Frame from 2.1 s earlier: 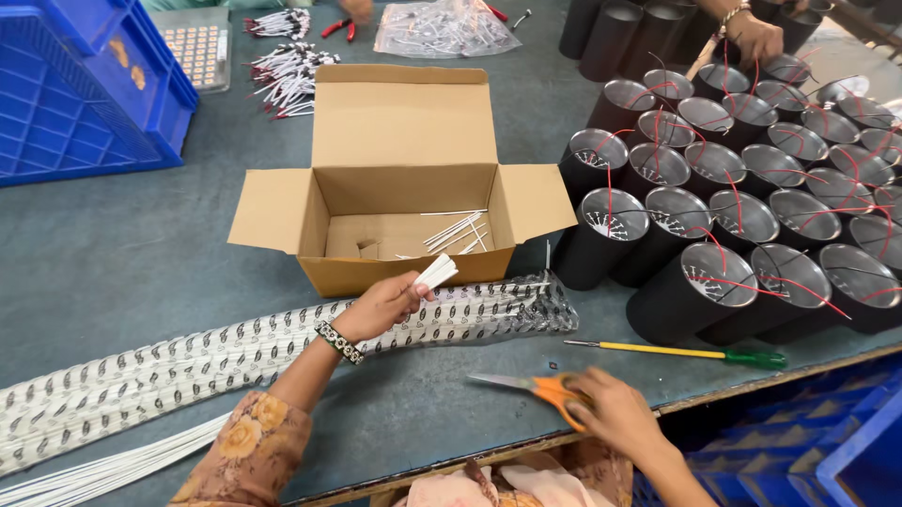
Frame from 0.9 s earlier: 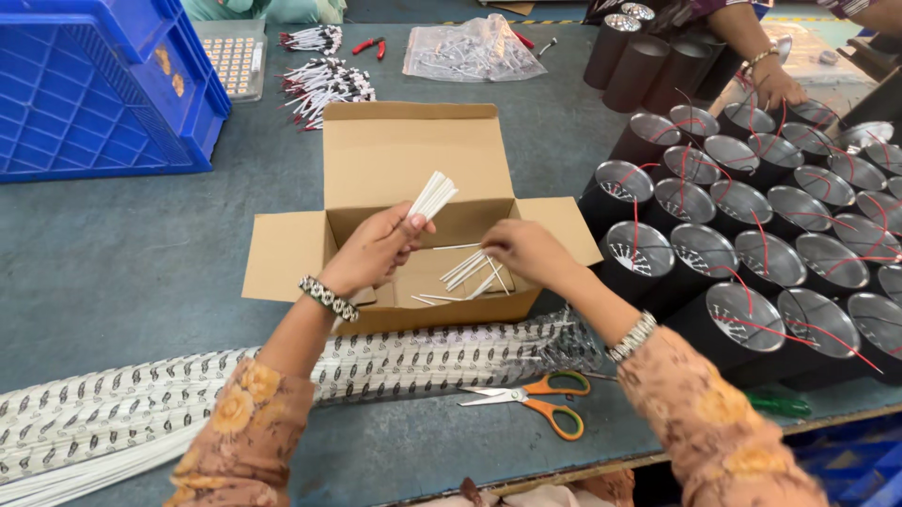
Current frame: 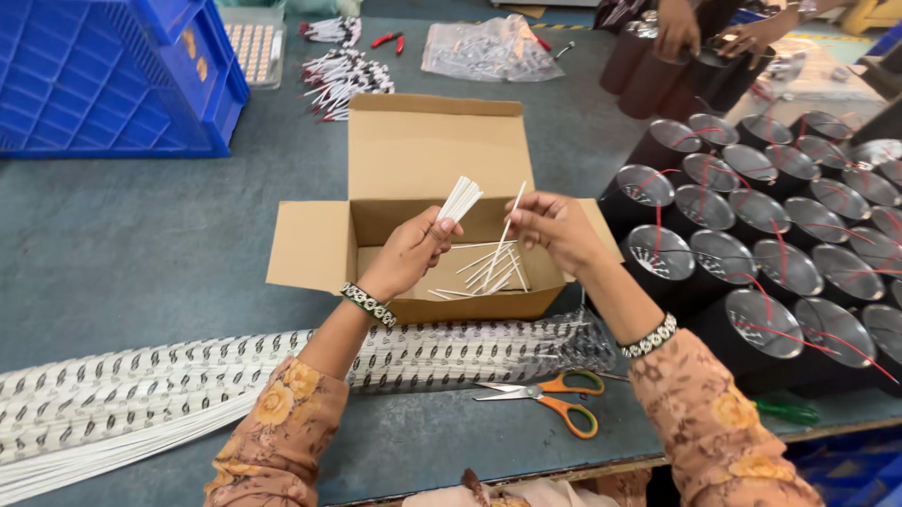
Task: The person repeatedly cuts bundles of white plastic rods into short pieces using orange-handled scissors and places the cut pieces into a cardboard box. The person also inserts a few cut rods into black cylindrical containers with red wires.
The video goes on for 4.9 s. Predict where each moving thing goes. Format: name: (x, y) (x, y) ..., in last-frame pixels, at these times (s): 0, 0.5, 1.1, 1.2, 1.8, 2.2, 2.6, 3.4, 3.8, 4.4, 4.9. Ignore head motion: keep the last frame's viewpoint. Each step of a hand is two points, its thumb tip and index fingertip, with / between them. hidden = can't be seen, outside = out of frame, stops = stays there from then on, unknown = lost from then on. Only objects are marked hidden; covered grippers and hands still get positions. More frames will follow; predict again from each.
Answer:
bundle of long white rods: (440, 225) (494, 228) (490, 236) (491, 234) (491, 251) stops
short white rod: (506, 232) (527, 246) outside outside (895, 383) (889, 377) (885, 373) (890, 370) outside (893, 359) (859, 306)
left hand: (448, 219)/(456, 238) (498, 230)/(498, 239) (496, 234)/(500, 246) (496, 231)/(500, 244) (494, 247)/(500, 263) stops
right hand: (517, 213)/(511, 207) (539, 240)/(535, 239) outside outside outside outside outside outside outside (808, 322)/(817, 313) (845, 294)/(857, 286)

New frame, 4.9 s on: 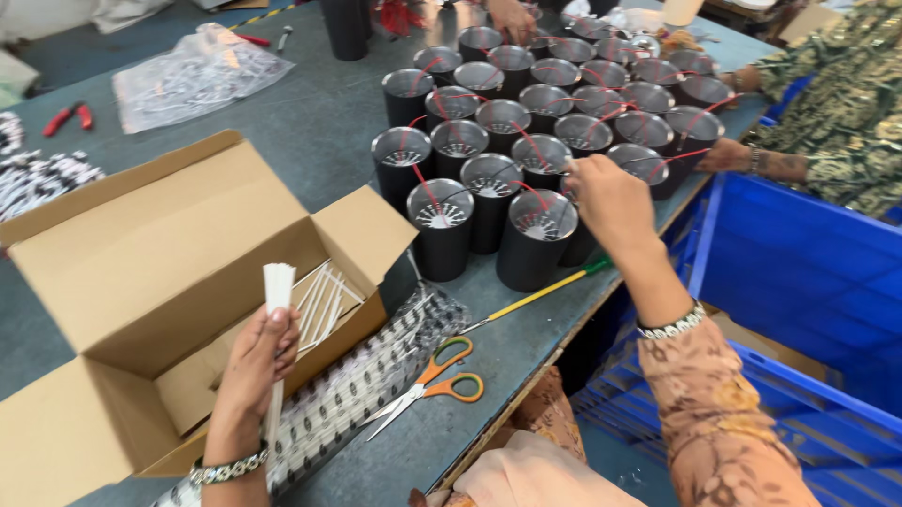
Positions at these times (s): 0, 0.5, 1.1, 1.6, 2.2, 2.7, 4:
short white rod: (581, 184) (549, 157) (524, 167) (521, 172) (560, 199) (534, 197) (524, 199)
right hand: (569, 179)/(573, 168) (504, 183)/(508, 182) (503, 206)/(512, 201) (521, 192)/(518, 188) (531, 203)/(522, 194) (520, 217)/(522, 206) (518, 227)/(524, 221)

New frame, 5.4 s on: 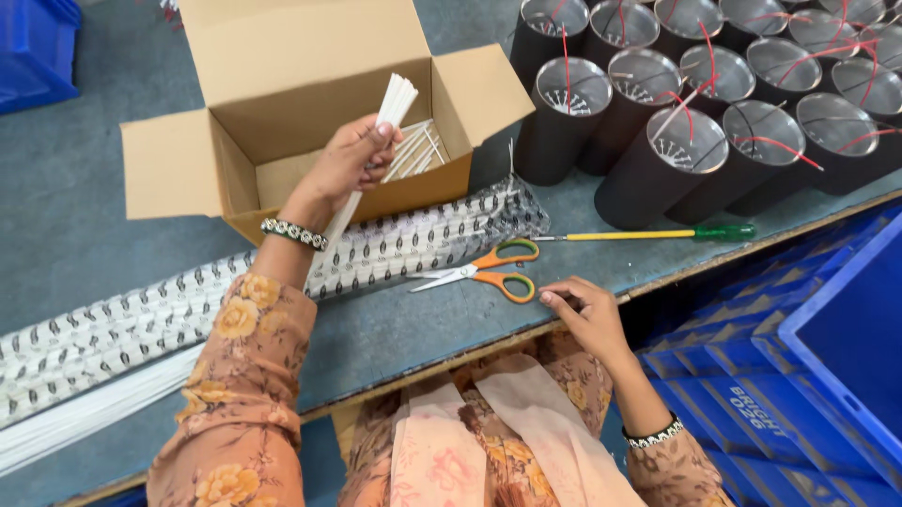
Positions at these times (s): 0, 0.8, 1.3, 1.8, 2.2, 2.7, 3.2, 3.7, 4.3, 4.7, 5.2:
orange-handled scissors: (476, 270) (476, 270) (476, 270) (476, 270) (476, 270) (476, 270) (476, 270) (476, 270) (468, 272) (474, 271) (488, 285)
bundle of long white rods: (379, 137) (386, 170) (353, 189) (349, 185) (337, 163) (397, 176) (375, 189) (338, 158) (312, 134) (305, 135) (304, 140)
left hand: (389, 126)/(395, 144) (386, 177)/(404, 196) (352, 194)/(372, 216) (353, 183)/(377, 209) (335, 169)/(340, 195) (390, 183)/(393, 211) (375, 200)/(386, 225) (335, 166)/(339, 189) (313, 139)/(316, 164) (305, 138)/(311, 163) (304, 143)/(310, 167)
right hand: (546, 298)/(545, 293) (407, 89)/(405, 159) (407, 52)/(413, 126) (413, 52)/(419, 120) (429, 130)/(401, 51) (476, 175)/(457, 131) (425, 52)/(427, 120) (442, 186)/(443, 185) (487, 275)/(487, 239) (500, 293)/(495, 258) (524, 291)/(518, 273)

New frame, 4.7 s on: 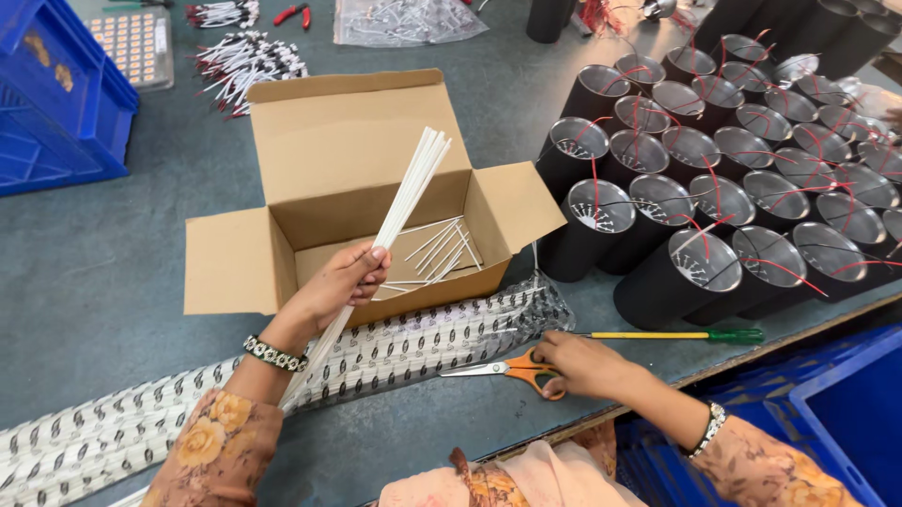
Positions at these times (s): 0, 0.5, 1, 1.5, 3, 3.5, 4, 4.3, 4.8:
orange-handled scissors: (510, 368) (524, 384) (510, 327) (445, 303) (436, 301) (431, 299) stops
bundle of long white rods: (381, 246) (379, 251) (387, 250) (410, 265) (403, 274) (359, 306) (345, 308) (343, 302) (340, 301)
left hand: (381, 249)/(382, 271) (379, 254)/(382, 275) (389, 255)/(390, 274) (410, 268)/(410, 293) (415, 273)/(409, 291) (414, 272)/(410, 289) (417, 274)/(406, 293) (414, 265)/(405, 286) (416, 266)/(404, 288)
right hand: (547, 397)/(540, 360) (571, 396)/(564, 377) (522, 369)/(514, 343) (459, 343)/(468, 336) (442, 323)/(453, 335) (437, 328)/(446, 342) stops

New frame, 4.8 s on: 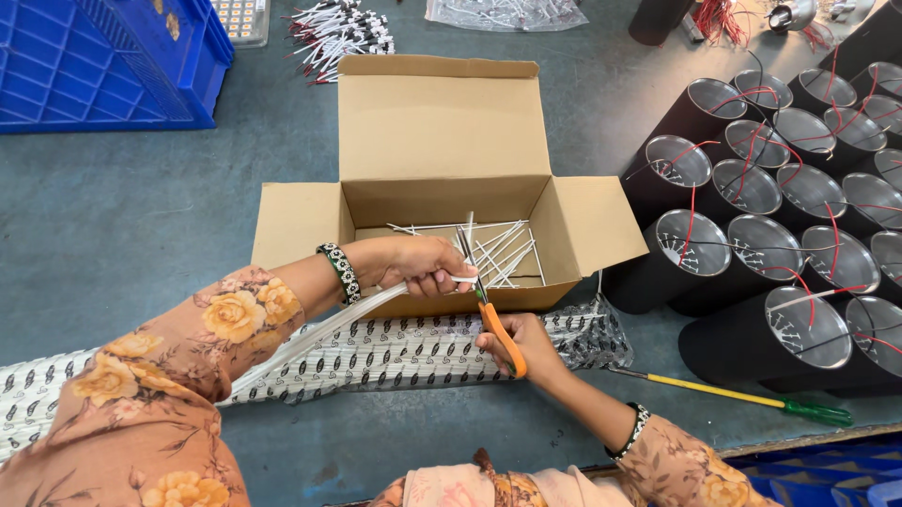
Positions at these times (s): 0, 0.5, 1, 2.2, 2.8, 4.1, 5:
orange-handled scissors: (483, 304) (484, 301) (483, 302) (482, 278) (550, 361) (544, 416) (544, 416)
bundle of long white rods: (392, 293) (391, 289) (390, 292) (395, 271) (456, 247) (477, 384) (472, 385)
left hand: (474, 271)/(458, 291) (474, 272)/(457, 292) (474, 275)/(456, 294) (472, 264)/(452, 280) (475, 236)/(474, 258) (526, 368)/(547, 331) (517, 333)/(539, 318)
right hand: (477, 337)/(490, 347) (478, 337)/(491, 349) (475, 338)/(489, 345) (478, 335)/(480, 340) (546, 382)/(556, 366) (522, 382)/(513, 359) (522, 352)/(514, 349)

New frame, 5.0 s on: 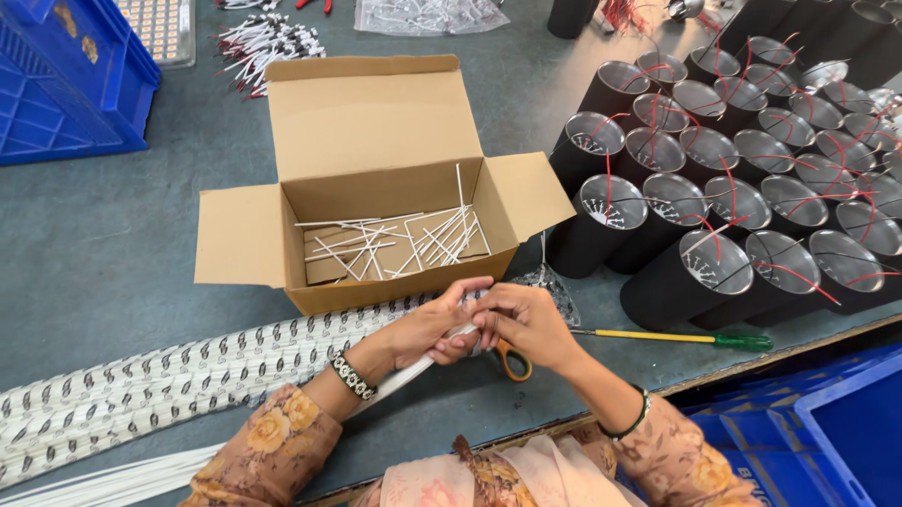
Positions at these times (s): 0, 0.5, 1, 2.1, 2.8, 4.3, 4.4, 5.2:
orange-handled scissors: (507, 352) (507, 352) (507, 352) (507, 352) (495, 332) (463, 293) (463, 292) (460, 285)
bundle of long white rods: (437, 353) (443, 300) (425, 298) (420, 284) (405, 253) (416, 244) (413, 243) (412, 232)
left hand: (471, 298)/(492, 285) (448, 299)/(468, 313) (427, 304)/(432, 330) (420, 288)/(413, 311) (408, 259)/(405, 279) (426, 252)/(420, 268) (424, 251)/(418, 267) (421, 237)/(423, 256)
right hand: (479, 316)/(472, 315) (503, 251)/(493, 249) (508, 232)/(498, 229) (513, 211)/(503, 203) (527, 369)/(533, 342) (473, 329)/(483, 322) (472, 327)/(483, 322) (468, 319)/(480, 318)

